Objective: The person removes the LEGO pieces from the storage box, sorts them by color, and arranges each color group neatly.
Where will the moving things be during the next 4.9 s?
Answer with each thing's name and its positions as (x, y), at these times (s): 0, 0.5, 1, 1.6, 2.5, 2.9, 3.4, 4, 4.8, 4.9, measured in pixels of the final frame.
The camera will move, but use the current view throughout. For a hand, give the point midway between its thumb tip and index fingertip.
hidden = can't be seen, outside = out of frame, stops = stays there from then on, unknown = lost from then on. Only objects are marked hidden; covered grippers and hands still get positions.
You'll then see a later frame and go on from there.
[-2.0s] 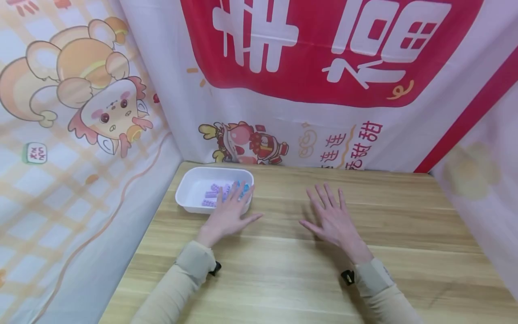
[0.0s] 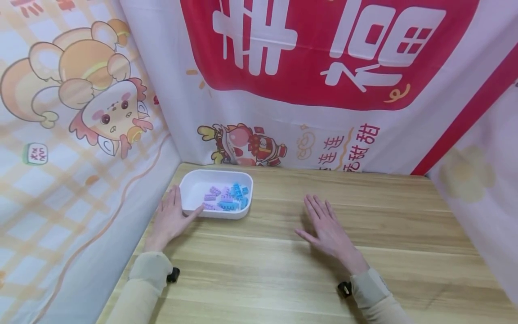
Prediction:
white plastic storage box: (216, 193) (224, 201) (234, 209) (239, 215) (246, 226) stops
purple LEGO brick: (210, 197) (210, 197) (210, 197) (210, 197) (210, 197) (224, 212) (239, 228) (250, 222) (307, 205) (314, 207)
left hand: (186, 195) (193, 203) (202, 211) (208, 216) (214, 227) stops
right hand: (297, 214) (293, 214) (290, 213) (261, 216) (235, 230) (231, 232) (234, 232) (245, 223) (302, 206) (309, 208)

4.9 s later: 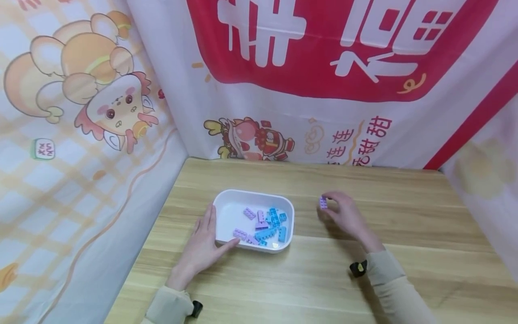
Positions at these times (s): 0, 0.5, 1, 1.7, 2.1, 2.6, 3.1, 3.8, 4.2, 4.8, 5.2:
purple LEGO brick: (323, 202) (340, 213) stops
purple LEGO brick: (249, 213) (249, 213) (249, 213) (249, 213) (249, 213) (249, 213) (248, 209) (246, 215) (253, 210) (295, 203) (339, 205)
right hand: (317, 203) (335, 212) (336, 213) (302, 192) (274, 198) (251, 207) (244, 214) (240, 219) (247, 213) (288, 205) (333, 207)

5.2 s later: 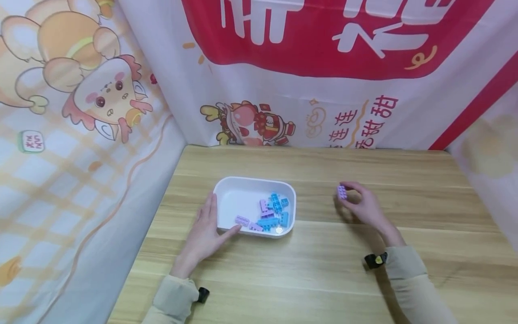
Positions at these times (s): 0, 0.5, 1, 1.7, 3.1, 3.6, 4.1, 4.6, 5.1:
purple LEGO brick: (342, 192) (355, 201) stops
purple LEGO brick: (242, 221) (242, 221) (242, 221) (242, 221) (242, 219) (243, 220) (251, 212) (263, 204) (282, 195)
right hand: (336, 193) (350, 201) (344, 198) (270, 204) (232, 222) (238, 222) (245, 214) (258, 207) (277, 197)

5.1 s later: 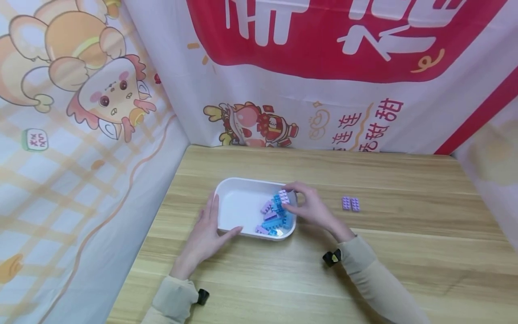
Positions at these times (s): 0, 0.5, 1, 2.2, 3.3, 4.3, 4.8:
purple LEGO brick: (283, 197) (309, 194) (342, 194) (365, 204) stops
right hand: (278, 199) (304, 195) (337, 194) (359, 201) (292, 201) (263, 209) (259, 211)

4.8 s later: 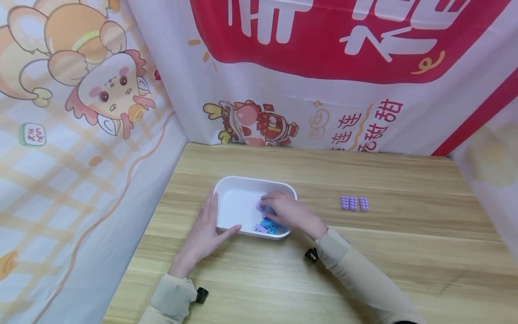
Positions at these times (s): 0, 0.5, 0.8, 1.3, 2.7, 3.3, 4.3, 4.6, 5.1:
purple LEGO brick: (264, 206) (264, 207) (264, 205) (261, 205) (272, 196) (325, 191) (380, 208) (375, 207) (362, 205)
right hand: (258, 210) (255, 210) (257, 209) (255, 207) (267, 197) (320, 192) (374, 207) (369, 207) (357, 205)

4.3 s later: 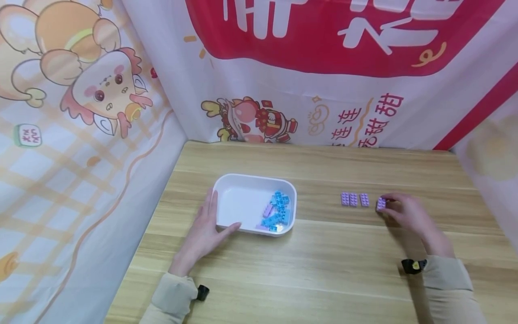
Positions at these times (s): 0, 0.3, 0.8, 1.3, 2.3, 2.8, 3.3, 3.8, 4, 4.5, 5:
purple LEGO brick: (380, 204) (376, 203) (362, 201) stops
right hand: (375, 204) (370, 203) (357, 201) (332, 188) (263, 209) (260, 216) (258, 216) (260, 217) (259, 214) (260, 211) (261, 205)

